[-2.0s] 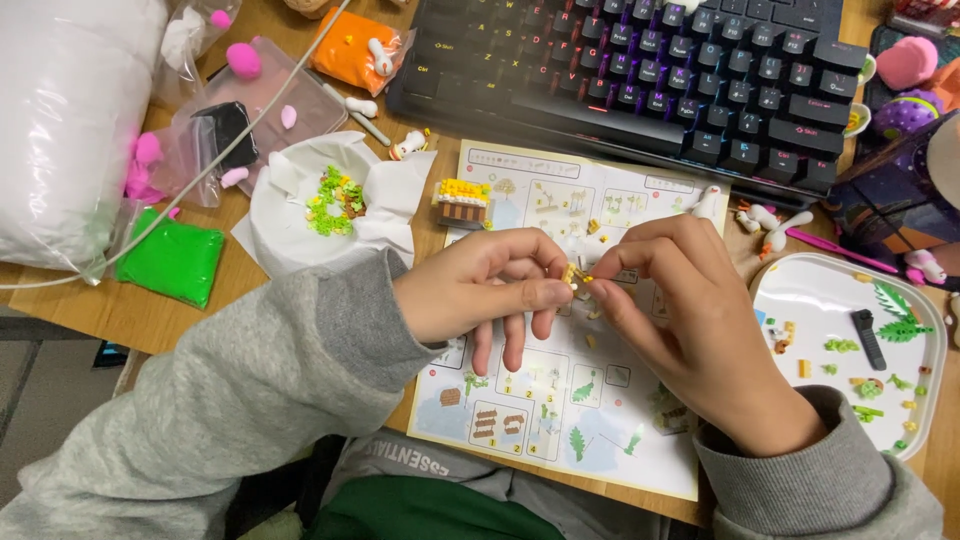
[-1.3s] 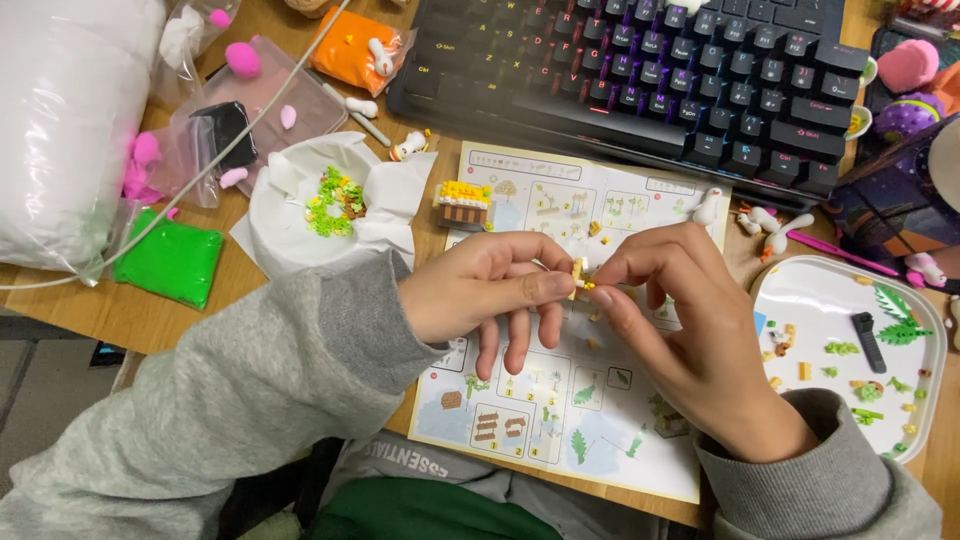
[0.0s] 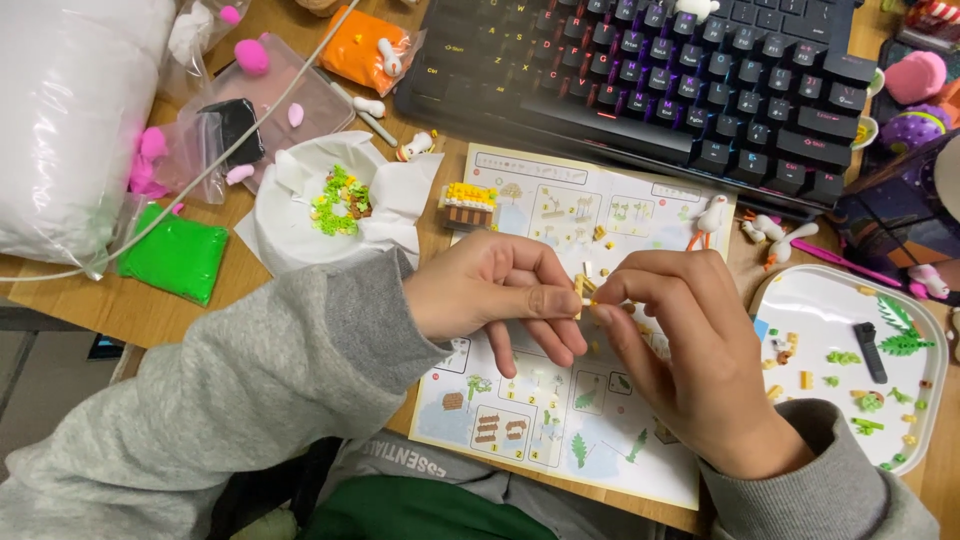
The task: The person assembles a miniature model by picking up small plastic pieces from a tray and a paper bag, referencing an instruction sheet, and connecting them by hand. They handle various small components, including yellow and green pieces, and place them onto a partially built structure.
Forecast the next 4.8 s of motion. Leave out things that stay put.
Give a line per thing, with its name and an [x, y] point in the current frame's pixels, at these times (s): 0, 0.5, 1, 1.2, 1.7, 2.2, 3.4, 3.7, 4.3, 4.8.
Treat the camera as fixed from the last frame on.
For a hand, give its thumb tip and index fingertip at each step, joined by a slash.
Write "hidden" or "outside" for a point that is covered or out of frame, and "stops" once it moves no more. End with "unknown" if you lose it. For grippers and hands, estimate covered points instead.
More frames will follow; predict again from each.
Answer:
right hand: [605, 304]/[609, 294] [612, 297]/[613, 282] [599, 301]/[602, 292] [596, 306]/[602, 306] [594, 309]/[600, 311] [603, 311]/[602, 301] [605, 333]/[608, 306] [605, 324]/[602, 305] [603, 306]/[598, 295] [603, 302]/[596, 292]

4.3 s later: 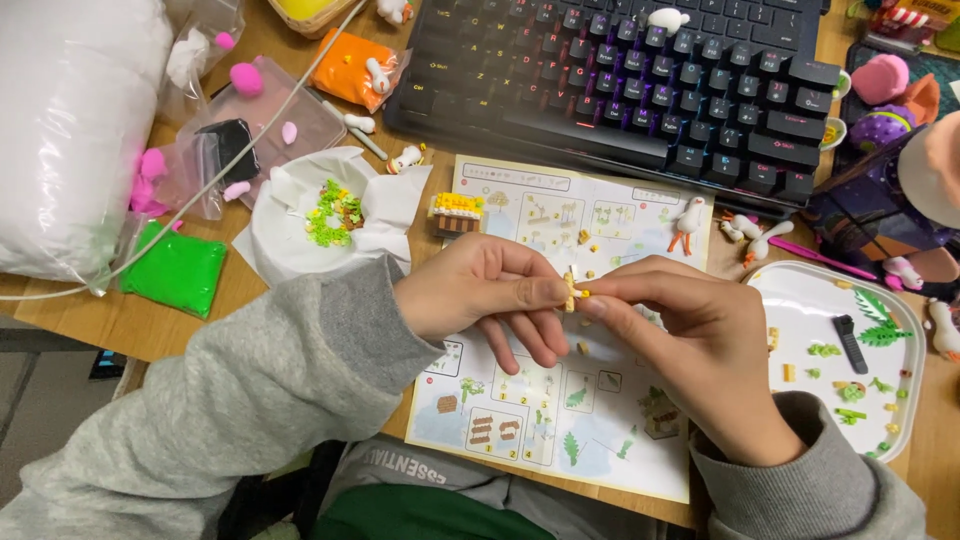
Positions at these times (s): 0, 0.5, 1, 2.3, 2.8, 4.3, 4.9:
tan brick strip assembly: [569, 293] [571, 295] [568, 295] [573, 304] [571, 305] [514, 230] [517, 215]
tiny yellow brick: [582, 294] [583, 289] [580, 293] [582, 305] [581, 315] [526, 228] [517, 205]
left hand: [564, 290]/[566, 311] [565, 288]/[568, 314] [563, 289]/[566, 314] [569, 304]/[582, 318] [569, 313]/[576, 325] [516, 224]/[526, 247] [507, 215]/[526, 205]
right hand: [590, 304]/[586, 293] [591, 300]/[584, 290] [589, 301]/[586, 293] [590, 310]/[587, 300] [586, 323]/[586, 302] [644, 269]/[637, 262] [651, 270]/[634, 259]

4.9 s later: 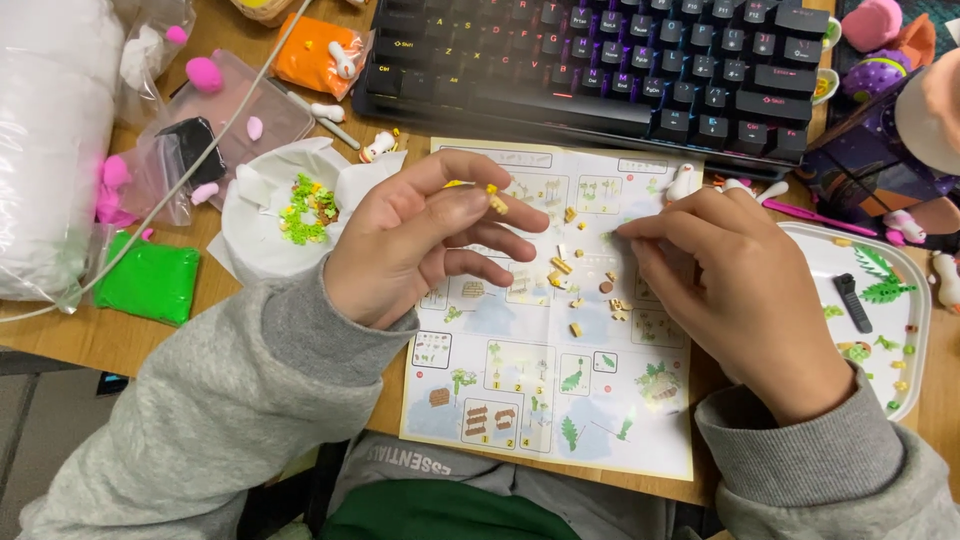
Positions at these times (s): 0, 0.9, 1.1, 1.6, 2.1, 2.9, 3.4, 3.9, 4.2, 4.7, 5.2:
tan brick strip assembly: [494, 199] [514, 261] [521, 274] [520, 289] [508, 264] [504, 230] [518, 258] [512, 253] [513, 257] [509, 247] [539, 264]
tiny yellow brick: [492, 189] [518, 243] [521, 259] [514, 277] [500, 258] hidden hidden hidden hidden hidden hidden
small tan plate brick: [561, 264] hidden hidden [572, 273] [573, 280] [574, 283] [580, 281] [578, 279] [572, 282] [577, 265] [566, 262]
left hand: [482, 201]/[502, 189] [521, 299]/[513, 248] [532, 327]/[514, 263] [543, 338]/[511, 278] [535, 286]/[497, 257] [524, 246]/[539, 243] [533, 272]/[559, 251] [528, 267]/[552, 253] [528, 273]/[556, 258] [514, 245]/[547, 241] [535, 271]/[557, 255]
right hand: [640, 247]/[622, 236] [569, 274]/[563, 251] [570, 270]/[565, 252] [587, 278]/[578, 272] [593, 291]/[582, 276] [592, 288]/[580, 275] [594, 284]/[585, 274] [592, 285]/[583, 271] [590, 287]/[579, 273] [584, 280]/[586, 264] [578, 277]/[583, 262]

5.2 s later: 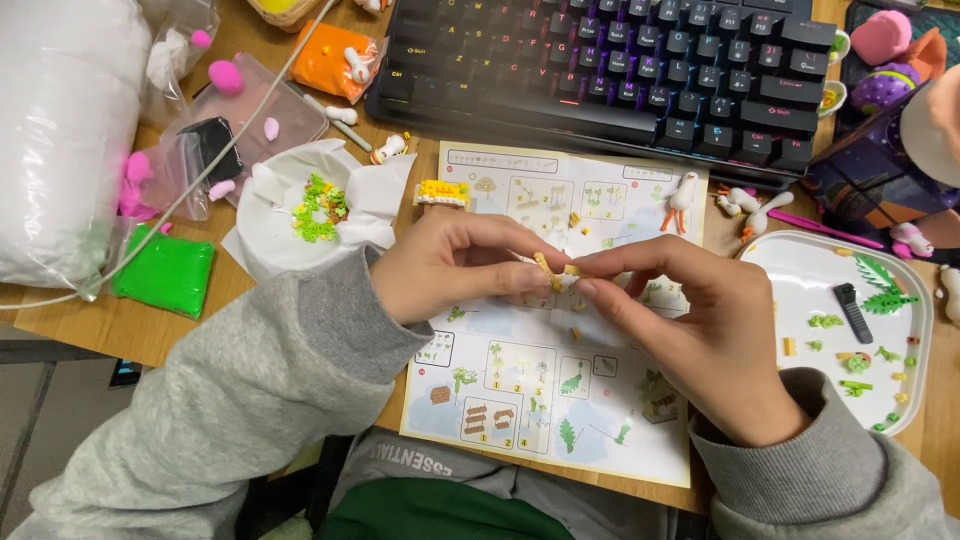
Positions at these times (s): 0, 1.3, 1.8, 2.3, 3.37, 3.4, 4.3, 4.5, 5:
left hand: [541, 278]/[564, 263] [546, 287]/[549, 279] [544, 277]/[537, 278] [546, 279]/[539, 278] [542, 276]/[540, 273] [543, 276]/[540, 273] [544, 275]/[541, 275] [544, 274]/[548, 268] [546, 272]/[568, 263]
right hand: [584, 285]/[589, 270] [571, 290]/[563, 272] [566, 294]/[561, 268] [562, 287]/[564, 271] [576, 279]/[572, 271] stops

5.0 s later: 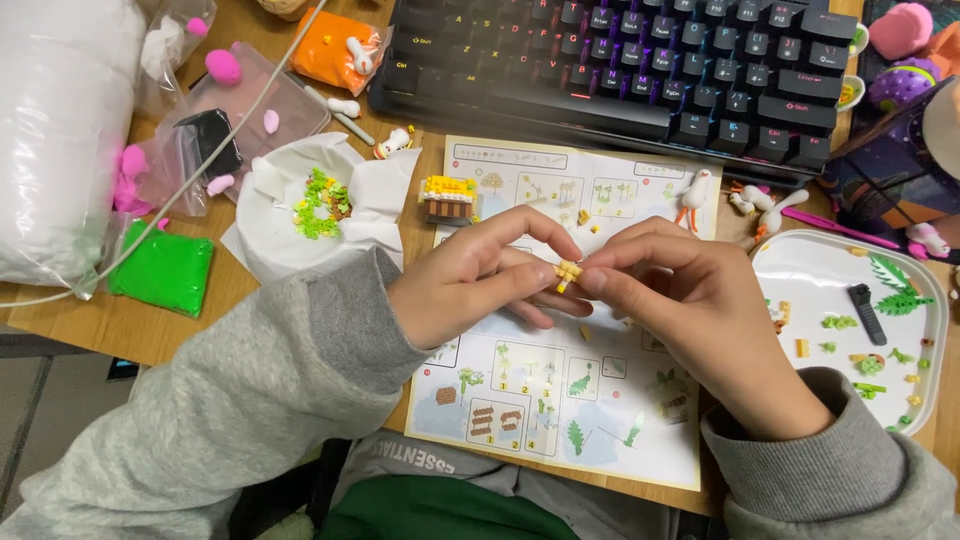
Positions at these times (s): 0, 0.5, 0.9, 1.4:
right hand: [587, 277]/[580, 273] [586, 277]/[581, 277] [594, 278]/[576, 263] [611, 265]/[597, 246]

